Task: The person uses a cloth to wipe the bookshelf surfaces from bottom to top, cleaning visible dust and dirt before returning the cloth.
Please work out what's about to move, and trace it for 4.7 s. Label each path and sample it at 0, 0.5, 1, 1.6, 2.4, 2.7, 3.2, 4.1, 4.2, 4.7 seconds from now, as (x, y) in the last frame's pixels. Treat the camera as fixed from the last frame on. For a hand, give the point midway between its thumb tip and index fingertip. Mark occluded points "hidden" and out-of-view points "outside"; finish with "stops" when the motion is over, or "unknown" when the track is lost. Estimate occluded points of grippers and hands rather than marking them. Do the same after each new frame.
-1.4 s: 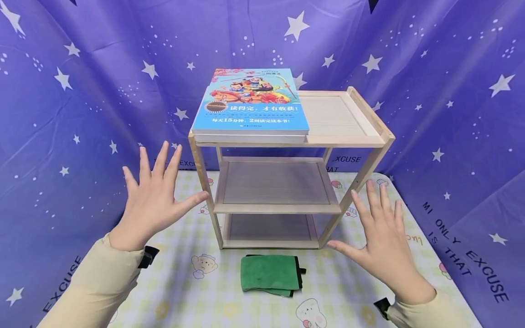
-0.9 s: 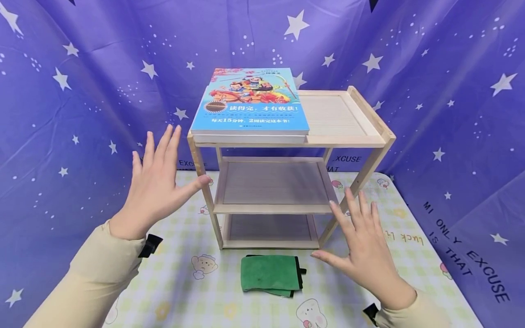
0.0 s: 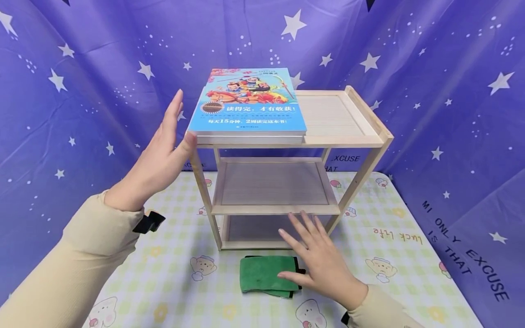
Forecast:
green cloth with black trim: (269, 275) (269, 275) (269, 275) (269, 275) (269, 275) (265, 272) (265, 272) (262, 255) (263, 249) (272, 236)
left hand: (195, 107) (191, 87) (198, 76) (211, 82) (220, 90) (222, 93) stops
right hand: (286, 254) (271, 270) (262, 281) (262, 291) (265, 284) (263, 282) (261, 281) (264, 259) (266, 254) (277, 241)

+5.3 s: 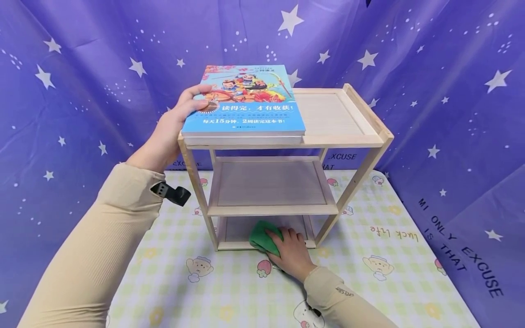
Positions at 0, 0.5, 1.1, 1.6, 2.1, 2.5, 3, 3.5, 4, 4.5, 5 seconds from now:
green cloth with black trim: (269, 239) (268, 239) (257, 239) (244, 240) (237, 240) (235, 240) (238, 240) (248, 240) (260, 240) (269, 240) (277, 239)
right hand: (273, 242) (272, 242) (261, 242) (248, 243) (241, 243) (239, 243) (242, 243) (252, 243) (263, 243) (274, 243) (283, 242)

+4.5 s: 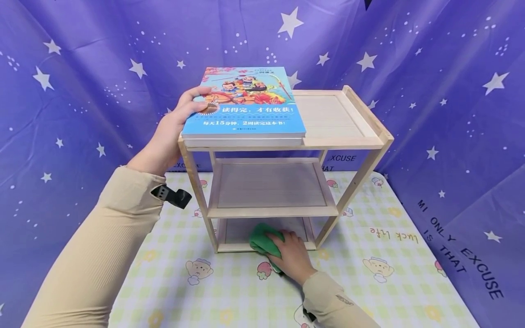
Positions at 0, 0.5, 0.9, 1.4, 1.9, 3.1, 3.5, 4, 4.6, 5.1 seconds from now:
green cloth with black trim: (269, 241) (277, 241) (285, 240) (291, 237) (292, 236) (279, 236) (270, 236) (259, 237) (245, 237) (236, 236)
right hand: (273, 245) (283, 244) (291, 242) (300, 239) (302, 236) (287, 238) (277, 238) (264, 238) (251, 238) (244, 238)

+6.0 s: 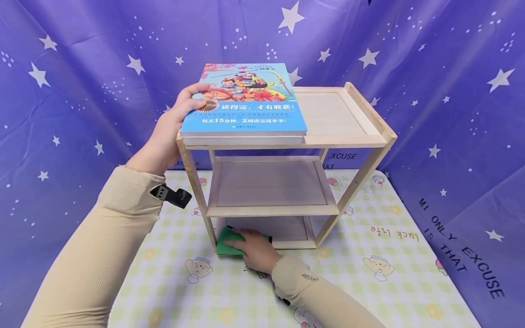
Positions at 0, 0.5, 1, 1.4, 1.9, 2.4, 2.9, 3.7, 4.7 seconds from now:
green cloth with black trim: (234, 241) (234, 241) (245, 239) (258, 236) (273, 233) (287, 232) (293, 233) (295, 239) (320, 261)
right hand: (240, 247) (242, 246) (253, 244) (266, 240) (281, 237) (295, 235) (300, 237) (304, 244) (335, 254)

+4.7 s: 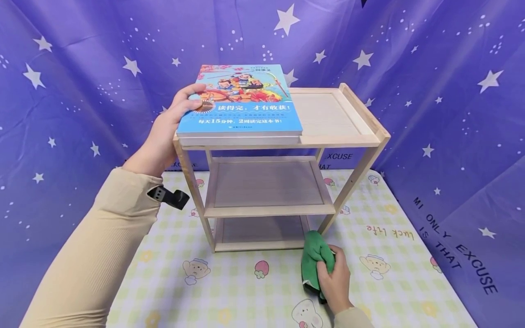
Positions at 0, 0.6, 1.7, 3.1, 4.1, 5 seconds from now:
green cloth with black trim: (317, 261) (335, 258) (338, 233) (331, 222) (323, 234) (315, 243)
right hand: (332, 254) (355, 252) (361, 212) (340, 204) (334, 216) (326, 229)

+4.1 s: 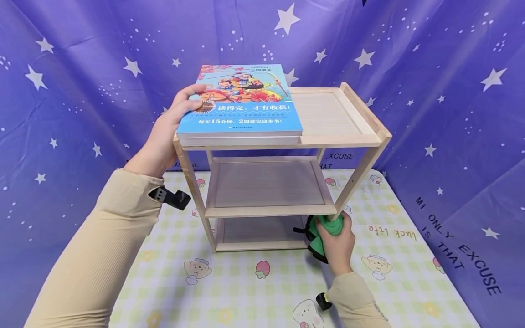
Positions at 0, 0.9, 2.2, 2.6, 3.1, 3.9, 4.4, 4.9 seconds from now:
green cloth with black trim: (324, 234) (316, 243) (326, 235) (333, 224) (334, 222) (331, 220) (330, 221) (325, 233)
right hand: (336, 216) (327, 229) (337, 219) (344, 209) (345, 205) (343, 205) (341, 207) (336, 215)

